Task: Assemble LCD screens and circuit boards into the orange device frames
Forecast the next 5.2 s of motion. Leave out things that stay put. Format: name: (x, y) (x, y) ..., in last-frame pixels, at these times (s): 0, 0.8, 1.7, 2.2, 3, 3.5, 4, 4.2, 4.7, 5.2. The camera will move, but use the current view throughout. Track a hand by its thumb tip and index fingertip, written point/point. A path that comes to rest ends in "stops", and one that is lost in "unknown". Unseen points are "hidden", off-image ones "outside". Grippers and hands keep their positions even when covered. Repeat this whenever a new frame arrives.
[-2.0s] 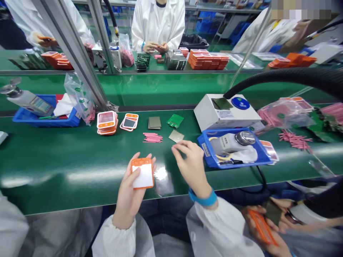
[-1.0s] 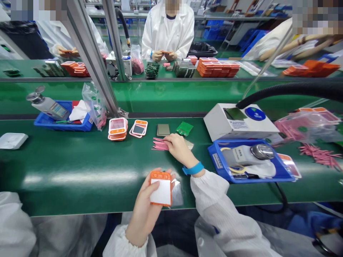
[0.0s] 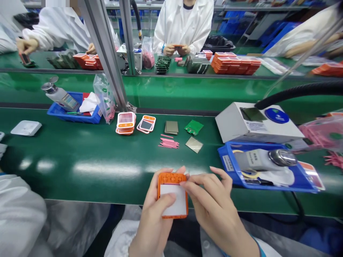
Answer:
orange and white device frame: (173, 195) (174, 196) (163, 176) (149, 172) (158, 171) (158, 172) (158, 171) (157, 170) (168, 186) (172, 190)
green circuit board: (194, 127) (194, 127) (194, 127) (194, 127) (194, 127) (194, 127) (192, 126) (195, 123) (178, 188) (183, 189)
left hand: (176, 191)/(170, 171) (177, 191)/(172, 172) (161, 165)/(161, 160) (138, 165)/(149, 156) (154, 166)/(157, 158) (157, 166)/(158, 158) (156, 166)/(158, 158) (155, 165)/(158, 156) (168, 181)/(179, 171) (177, 188)/(182, 168)
right hand: (197, 187)/(182, 186) (190, 192)/(177, 188) (191, 151)/(184, 147) (171, 134)/(167, 130) (173, 130)/(167, 126) (171, 132)/(168, 131) (191, 129)/(193, 124) (198, 126)/(192, 128) (184, 171)/(182, 184) (186, 207)/(187, 174)

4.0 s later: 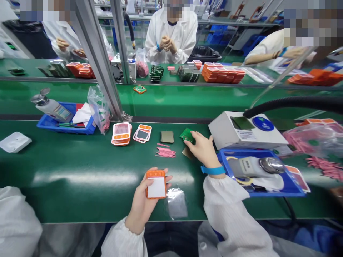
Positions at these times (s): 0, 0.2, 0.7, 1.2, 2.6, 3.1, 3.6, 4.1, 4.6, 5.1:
orange and white device frame: (156, 184) (156, 183) (168, 203) (172, 208) (175, 206) (177, 207) (178, 209) (179, 209) (175, 206) (177, 210)
green circuit board: (188, 135) (190, 133) (178, 205) (183, 206) (176, 210) (177, 210) (178, 211) (179, 211) (175, 207) (178, 210)
left hand: (154, 179)/(156, 170) (154, 178)/(156, 168) (168, 198)/(178, 185) (177, 206)/(181, 183) (172, 194)/(177, 184) (175, 197)/(180, 186) (178, 196)/(183, 189) (178, 193)/(183, 189) (173, 191)/(179, 185) (169, 197)/(171, 179)
right hand: (187, 138)/(188, 133) (194, 135)/(188, 137) (184, 188)/(182, 200) (187, 225)/(187, 191) (180, 230)/(177, 205) (183, 225)/(178, 206) (181, 229)/(178, 208) (177, 230)/(177, 207) (177, 228)/(176, 208) (181, 229)/(181, 211)

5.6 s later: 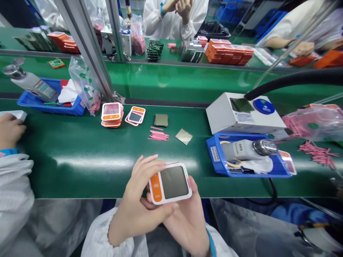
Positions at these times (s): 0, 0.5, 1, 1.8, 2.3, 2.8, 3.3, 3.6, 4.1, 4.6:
orange and white device frame: (170, 183) (167, 181) (168, 179) (164, 175) (170, 183) (173, 188) (176, 190) stops
left hand: (170, 202)/(168, 167) (168, 199)/(155, 159) (170, 197)/(158, 159) (168, 197)/(155, 157) (151, 184)/(156, 168) (161, 191)/(156, 171) (157, 194)/(159, 175) (160, 196)/(157, 174) (159, 196)/(155, 175) (158, 195)/(154, 174)
right hand: (184, 175)/(148, 172) (181, 173)/(162, 170) (181, 171)/(162, 169) (177, 168)/(156, 171) (189, 174)/(169, 169) (193, 179)/(172, 177) (196, 180)/(175, 179) (196, 181)/(172, 178) (196, 183)/(173, 176) (195, 185)/(174, 174)

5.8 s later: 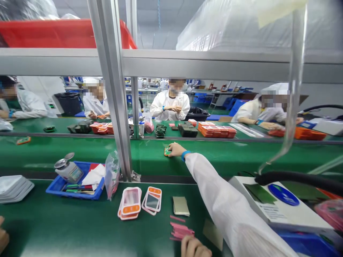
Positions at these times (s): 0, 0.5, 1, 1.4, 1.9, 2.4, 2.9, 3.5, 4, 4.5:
orange and white device frame: (168, 151) (165, 159) stops
green circuit board: (168, 151) (166, 161) stops
dark square LCD panel: (213, 233) (213, 234) (213, 234) outside outside outside outside outside outside outside
right hand: (165, 146)/(166, 142) (182, 151)/(184, 147) (211, 243)/(215, 222) outside outside outside outside outside outside outside

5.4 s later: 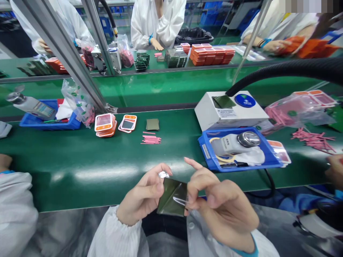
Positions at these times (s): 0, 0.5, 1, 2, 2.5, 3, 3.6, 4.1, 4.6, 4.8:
dark square LCD panel: (173, 198) (163, 196) (215, 196) hidden hidden outside outside outside hidden hidden
clear protective film: (181, 198) (182, 210) (236, 215) hidden hidden outside outside hidden hidden hidden
left hand: (165, 187)/(169, 175) (155, 185)/(165, 174) (198, 177)/(205, 175) outside outside (341, 218)/(302, 209) (283, 201)/(265, 196) outside unknown
right hand: (193, 194)/(211, 212) (202, 198)/(220, 207) (264, 203)/(302, 221) unknown

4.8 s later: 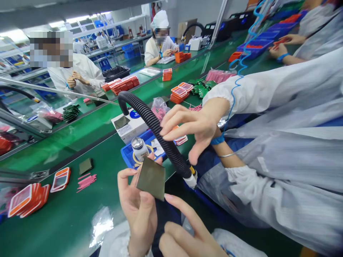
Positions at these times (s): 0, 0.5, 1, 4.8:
dark square LCD panel: (151, 178) (156, 177) (180, 120) (180, 120)
left hand: (154, 191)/(135, 173) (154, 187)/(139, 170) outside/(132, 202) unknown
right hand: (181, 235)/outside (194, 240)/outside (166, 212)/(180, 218) (104, 193)/(110, 176)

